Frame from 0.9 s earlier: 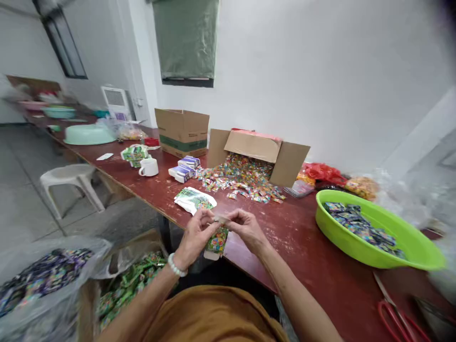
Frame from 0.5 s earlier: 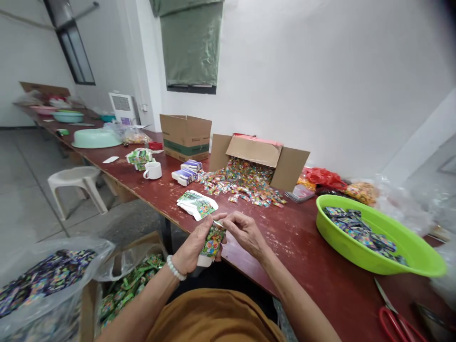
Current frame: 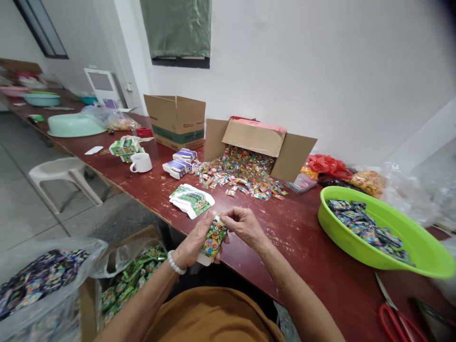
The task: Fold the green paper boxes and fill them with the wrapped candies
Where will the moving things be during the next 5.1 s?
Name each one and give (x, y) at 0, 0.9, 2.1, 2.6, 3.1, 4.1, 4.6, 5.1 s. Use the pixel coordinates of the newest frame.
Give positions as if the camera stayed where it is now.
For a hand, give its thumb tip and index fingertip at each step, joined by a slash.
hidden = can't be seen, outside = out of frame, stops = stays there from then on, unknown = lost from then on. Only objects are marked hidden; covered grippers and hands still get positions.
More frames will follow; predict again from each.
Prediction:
green paper box: (213, 240) (213, 259) (215, 224) (217, 219) (216, 225) (217, 232) (213, 234) (209, 242)
wrapped candy: hidden (227, 190) (214, 215) hidden hidden hidden hidden hidden
left hand: (214, 211)/(229, 224) (214, 243)/(217, 240) (218, 232)/(221, 216) (219, 228)/(221, 212) (219, 214)/(220, 209) (214, 210)/(228, 211) (218, 216)/(225, 214) (210, 220)/(216, 223)
right hand: (219, 216)/(221, 222) (229, 192)/(225, 189) (218, 213)/(216, 213) (223, 211)/(219, 211) (227, 214)/(221, 212) (221, 220)/(221, 222) (216, 232)/(215, 226) (209, 255)/(207, 229)

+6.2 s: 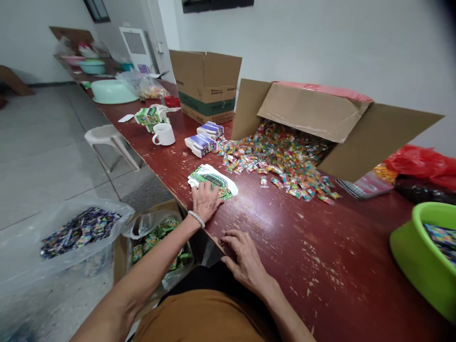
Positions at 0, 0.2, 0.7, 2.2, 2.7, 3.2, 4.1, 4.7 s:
green paper box: (224, 193) (224, 193) (223, 193) (248, 234) (240, 248) (236, 247) (236, 247) (231, 225)
left hand: (223, 200)/(218, 192) (223, 199)/(218, 189) (223, 198)/(219, 196) (246, 232)/(242, 211) (247, 230)/(246, 233) (240, 219)/(252, 225) (240, 219)/(252, 218) (237, 215)/(234, 206)
right hand: (226, 257)/(222, 241) (226, 257)/(222, 241) (233, 238)/(238, 220) (258, 225)/(260, 214) (253, 229)/(251, 221) (249, 231)/(246, 234) (247, 231)/(246, 238) (258, 184)/(259, 176)

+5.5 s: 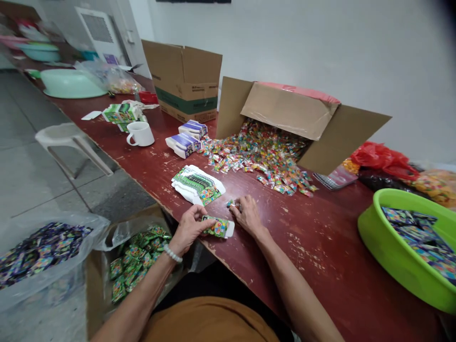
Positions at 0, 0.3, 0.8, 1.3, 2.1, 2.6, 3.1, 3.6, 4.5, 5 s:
green paper box: (218, 228) (215, 234) (219, 233) (220, 245) (221, 247) (218, 247) (207, 255) hidden hidden hidden
green paper box: (210, 194) (210, 194) (210, 194) (210, 194) (210, 194) (210, 194) (210, 194) (210, 194) (227, 228) (230, 239)
wrapped candy: (232, 204) (234, 212) (231, 227) hidden hidden hidden hidden hidden hidden hidden
left hand: (217, 220)/(207, 215) (217, 237)/(215, 228) (224, 243)/(215, 232) (231, 232)/(233, 231) (220, 214)/(236, 221) (224, 221)/(235, 222) (212, 232)/(219, 236) (174, 206)/(174, 197) (227, 228)/(217, 226) (239, 274)/(246, 261)
right hand: (232, 205)/(233, 203) (237, 210)/(236, 211) (234, 225)/(230, 226) (234, 223)/(230, 215) (229, 232)/(229, 233) (222, 246)/(223, 236) (202, 275)/(205, 231) (215, 250)/(212, 238) (239, 220)/(240, 210) (231, 240)/(236, 207)

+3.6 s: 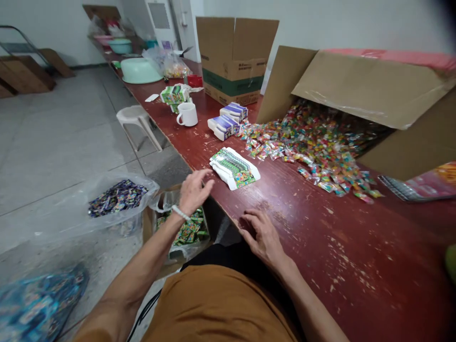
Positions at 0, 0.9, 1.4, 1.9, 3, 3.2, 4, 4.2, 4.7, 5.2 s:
green paper box: (244, 178) (259, 211) (263, 221) (260, 215) (257, 229) (257, 231) (254, 222) (254, 221) (249, 203) (247, 205)
handful of wrapped candies: hidden hidden hidden hidden hidden hidden hidden hidden (258, 142) (260, 153)
left hand: (211, 180)/(211, 172) (260, 210)/(250, 206) (274, 253)/(279, 244) (285, 234)/(274, 235) (267, 214)/(262, 214) (266, 213)/(257, 208) (258, 197)/(271, 217) (258, 196)/(269, 201) (254, 193)/(253, 191) (251, 199)/(247, 193)
right hand: (243, 228)/(242, 217) (274, 205)/(275, 196) (267, 221)/(273, 191) (272, 215)/(264, 207) (273, 213)/(271, 201) (271, 212)/(269, 213) (269, 200)/(268, 207) (269, 208)/(264, 213) (251, 154)/(251, 146) (251, 147)/(255, 141)

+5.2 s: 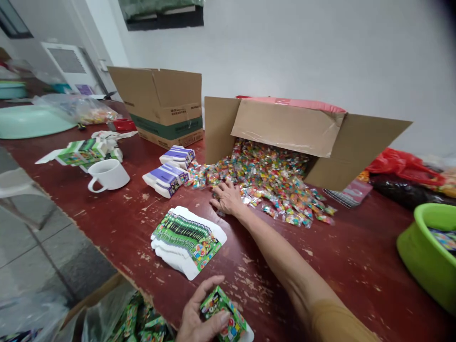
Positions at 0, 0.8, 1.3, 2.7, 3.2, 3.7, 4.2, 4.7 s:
green paper box: (225, 316) (240, 339) outside outside outside hidden hidden hidden
green paper box: (206, 251) (206, 251) (206, 251) (206, 251) (206, 251) (202, 256) (202, 254) (214, 303)
handful of wrapped candies: (222, 204) (267, 253) (272, 252) stops
left hand: (227, 313)/(221, 282) outside/(251, 318) outside/(262, 332) (229, 319)/(240, 335) outside/(162, 322) (203, 271)/(196, 249) (203, 267)/(190, 251) (215, 332)/(210, 306)
right hand: (211, 201)/(213, 191) (276, 247)/(266, 238) (264, 314)/(253, 317) outside outside/(199, 315) (207, 251)/(222, 236) (208, 252)/(220, 234) (228, 271)/(224, 268)

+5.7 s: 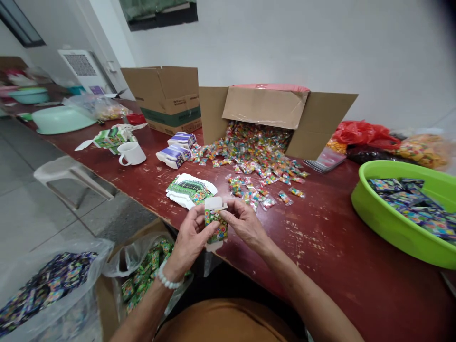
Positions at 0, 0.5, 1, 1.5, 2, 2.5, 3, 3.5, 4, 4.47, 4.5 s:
green paper box: (216, 224) (215, 235) (210, 244) (210, 247) (206, 250) (213, 254) (200, 226) (214, 244) (208, 238) (209, 247) (208, 248)
wrapped candy: hidden hidden hidden hidden (240, 206) (242, 206) (235, 212) (217, 218) hidden hidden hidden
left hand: (220, 222)/(213, 206) (215, 223)/(217, 216) (211, 219)/(219, 219) (204, 218)/(230, 228) (207, 219)/(225, 220) (219, 248)/(216, 237) (201, 224)/(192, 221) (222, 246)/(222, 231) (207, 215)/(221, 221) (211, 219)/(223, 225) (211, 218)/(224, 224)
right hand: (220, 212)/(218, 208) (221, 213)/(223, 220) (218, 222)/(216, 222) (213, 224)/(215, 228) (212, 235)/(210, 239) (242, 211)/(242, 201) (236, 206)/(237, 203) (223, 214)/(222, 211) (222, 214)/(222, 206) (218, 228)/(213, 230) (218, 229)/(212, 232)

